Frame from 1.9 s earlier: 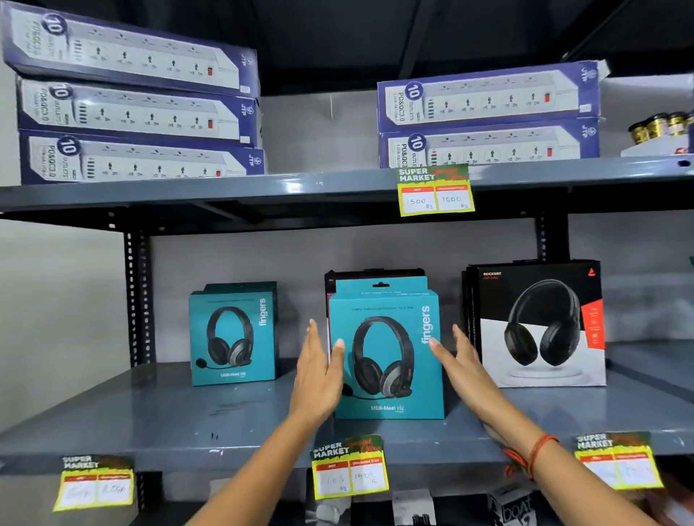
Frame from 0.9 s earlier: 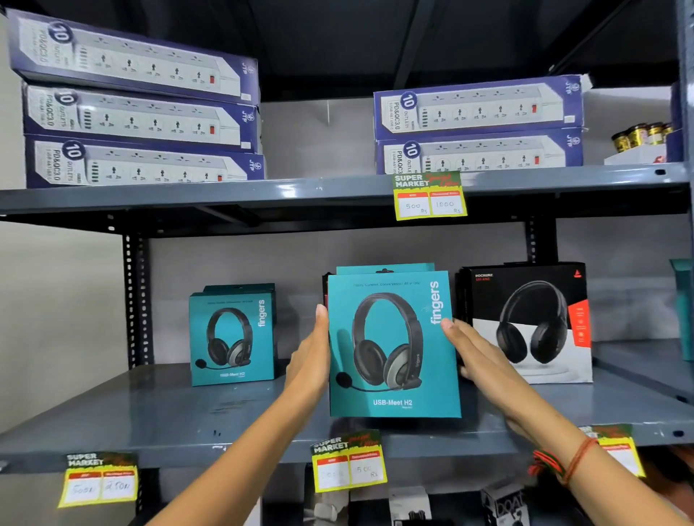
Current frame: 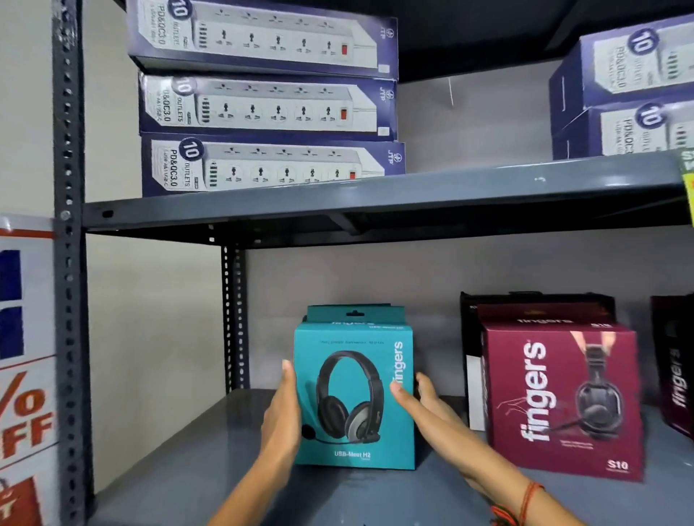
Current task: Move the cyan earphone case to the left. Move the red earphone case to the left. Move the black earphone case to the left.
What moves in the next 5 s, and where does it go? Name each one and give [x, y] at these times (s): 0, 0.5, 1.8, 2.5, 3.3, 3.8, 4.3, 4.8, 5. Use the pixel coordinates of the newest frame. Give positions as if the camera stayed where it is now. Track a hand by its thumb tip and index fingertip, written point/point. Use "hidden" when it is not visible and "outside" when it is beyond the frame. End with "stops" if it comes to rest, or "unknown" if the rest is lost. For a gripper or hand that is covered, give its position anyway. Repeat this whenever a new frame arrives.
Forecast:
cyan Fingers headset box: [355, 394] [343, 352] stops
dark red Fingers S10 headset box: [563, 399] [563, 399] [599, 394] [412, 432] [483, 418] stops
black and white Rockerz headphone box: outside outside outside outside outside outside outside [639, 391] [577, 386]
left hand: [285, 357]/[305, 372] [336, 304]/[316, 283] [493, 339]/[481, 365] [338, 400]/[329, 381] outside outside/[693, 358] outside/[664, 346] [569, 344]/[520, 343] [507, 342]/[475, 345]
right hand: [392, 379]/[403, 366] [449, 344]/[468, 313] outside/[628, 354] [471, 413]/[465, 378] outside outside outside outside outside/[681, 361]

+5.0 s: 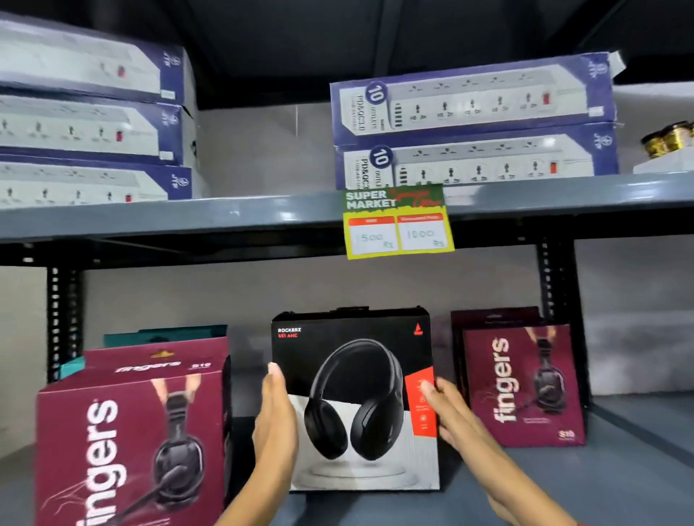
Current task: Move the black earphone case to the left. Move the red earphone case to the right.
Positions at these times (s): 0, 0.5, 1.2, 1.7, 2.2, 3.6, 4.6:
dark red Fingers S10 headset box: [130, 450] [130, 450] [130, 450] [165, 457] [269, 436] [551, 407] [544, 407]
left hand: [272, 364]/[271, 366] [273, 361]/[265, 360] [12, 450]/[29, 432] [40, 443]/[115, 442] [167, 401]/[205, 403] [525, 433]/[472, 378] [551, 453]/[499, 405]
right hand: [422, 387]/[412, 374] [403, 388]/[408, 356] [179, 463]/[232, 401] [229, 439]/[238, 402] [356, 416]/[350, 385] [597, 453]/[587, 385] [584, 444]/[558, 405]

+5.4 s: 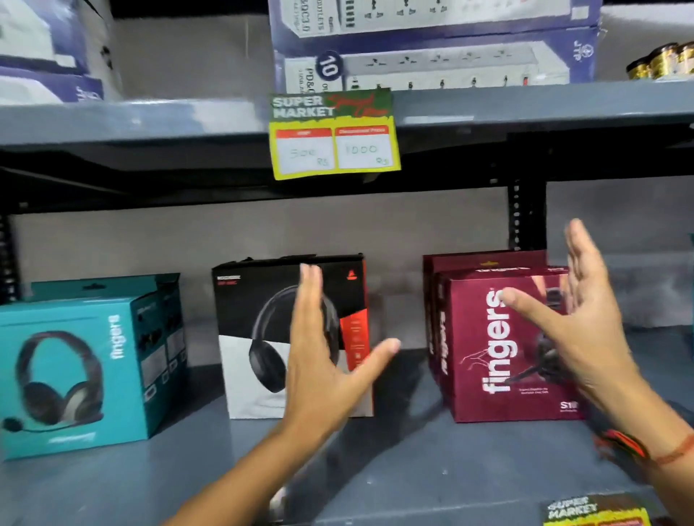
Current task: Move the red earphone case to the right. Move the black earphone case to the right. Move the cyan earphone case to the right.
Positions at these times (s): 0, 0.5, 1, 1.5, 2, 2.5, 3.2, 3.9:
cyan Fingers headset box: [74, 374] [74, 374] [74, 374] [74, 374] [74, 374] [74, 374] [145, 371] [134, 375]
black and white Rockerz headphone box: [291, 339] [297, 340] [303, 341] stops
left hand: [384, 340]/[300, 264] [262, 388]/[241, 332] [270, 385]/[271, 356] [270, 390]/[265, 360] [267, 399]/[260, 360] [91, 366]/[0, 296] [39, 436]/[76, 390] [20, 438]/[65, 398]
right hand: [489, 304]/[548, 222] [327, 367]/[351, 317] [332, 373]/[336, 347] [329, 372]/[334, 355] [331, 382]/[337, 363] [162, 353]/[250, 253] [80, 406]/[132, 362] [59, 407]/[122, 360]

